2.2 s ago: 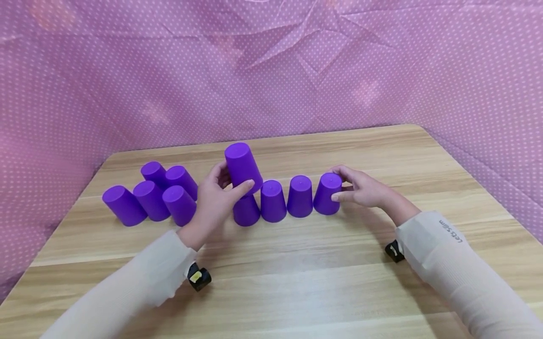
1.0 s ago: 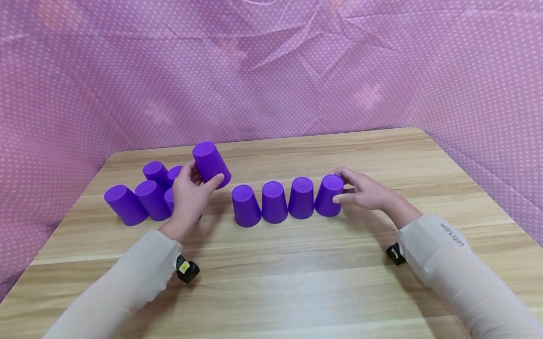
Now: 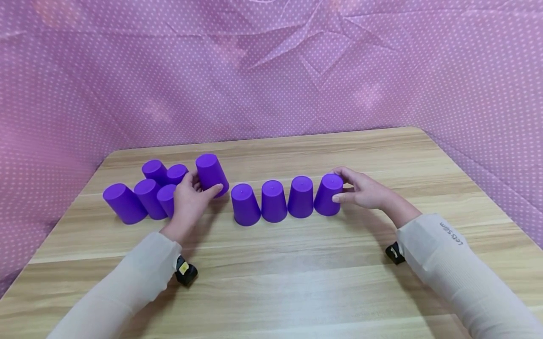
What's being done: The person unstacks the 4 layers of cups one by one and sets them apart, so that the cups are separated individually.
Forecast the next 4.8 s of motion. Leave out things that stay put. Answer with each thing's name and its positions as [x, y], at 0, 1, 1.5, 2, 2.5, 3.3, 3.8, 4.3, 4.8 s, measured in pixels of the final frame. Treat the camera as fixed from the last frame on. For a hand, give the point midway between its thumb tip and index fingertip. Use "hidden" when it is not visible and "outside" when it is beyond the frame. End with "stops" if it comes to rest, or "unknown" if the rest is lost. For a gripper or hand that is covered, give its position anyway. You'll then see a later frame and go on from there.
purple plastic cup: [212, 175] [214, 185] [215, 187] [216, 188] [216, 189] [214, 184] stops
left hand: [208, 177] [207, 186] [208, 188] [209, 190] [209, 191] [205, 176] [210, 165] [234, 178] [242, 187]

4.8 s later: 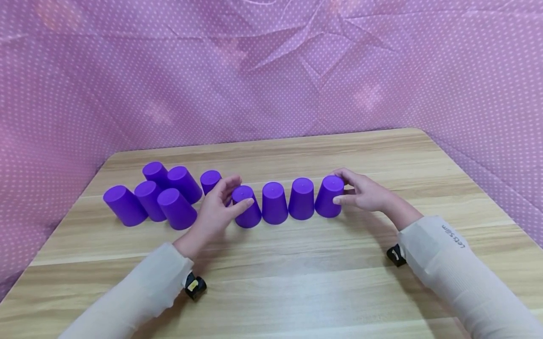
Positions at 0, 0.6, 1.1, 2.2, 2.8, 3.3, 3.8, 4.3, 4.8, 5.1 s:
purple plastic cup: [246, 206] [247, 206] [244, 206] [215, 205] [196, 217] [167, 229] [136, 232] [130, 224] [133, 220] [134, 219]
left hand: [243, 189] [243, 193] [241, 192] [210, 189] [186, 201] [160, 213] [125, 219] [118, 210] [123, 205] [124, 205]

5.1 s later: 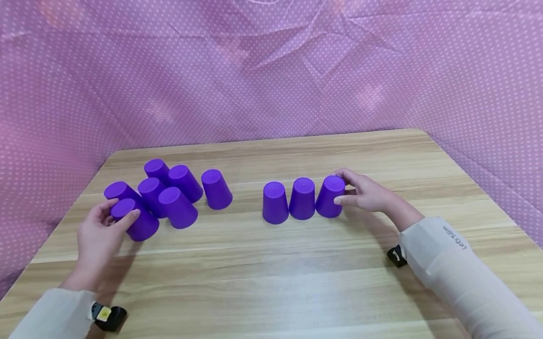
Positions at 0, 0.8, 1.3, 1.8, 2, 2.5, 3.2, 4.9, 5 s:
left hand: [125, 204] [116, 191] [142, 178] [181, 179] [196, 180] [235, 184] [267, 188] stops

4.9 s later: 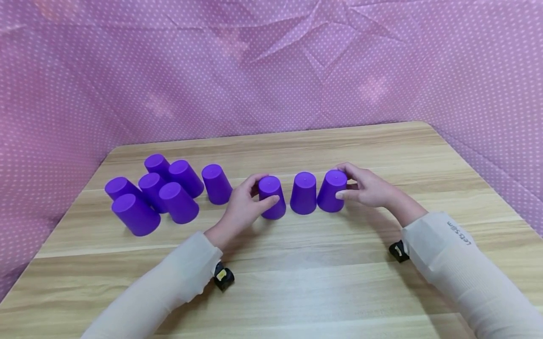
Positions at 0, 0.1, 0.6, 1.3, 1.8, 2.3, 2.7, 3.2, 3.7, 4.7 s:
purple plastic cup: [271, 197] [270, 197] [258, 199] [227, 206] [210, 212] [185, 218] [174, 221] [163, 221] [158, 220] [158, 224]
left hand: [270, 186] [269, 186] [256, 187] [224, 193] [205, 199] [177, 206] [165, 210] [154, 209] [149, 209] [145, 203]

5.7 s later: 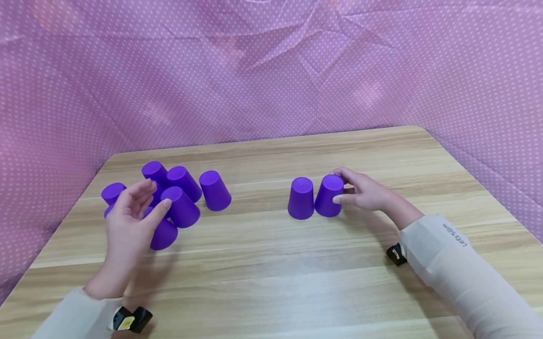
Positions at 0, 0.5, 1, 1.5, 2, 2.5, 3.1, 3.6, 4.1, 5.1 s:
left hand: [158, 192] [182, 193] [206, 193] [236, 193] [257, 191] [276, 191] [296, 189] [300, 187] [300, 188] [294, 190]

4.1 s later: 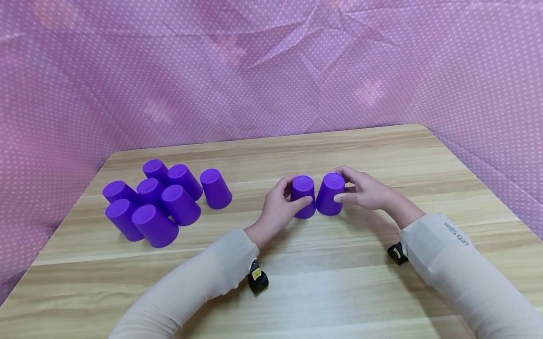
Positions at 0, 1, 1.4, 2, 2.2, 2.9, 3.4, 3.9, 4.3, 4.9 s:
purple plastic cup: [303, 197] [297, 198] [288, 201] [271, 205] [265, 209] [230, 220] [199, 233] [170, 248] [149, 257] [132, 249]
left hand: [301, 187] [295, 189] [286, 191] [269, 196] [262, 198] [227, 209] [195, 221] [162, 238] [140, 246] [126, 241]

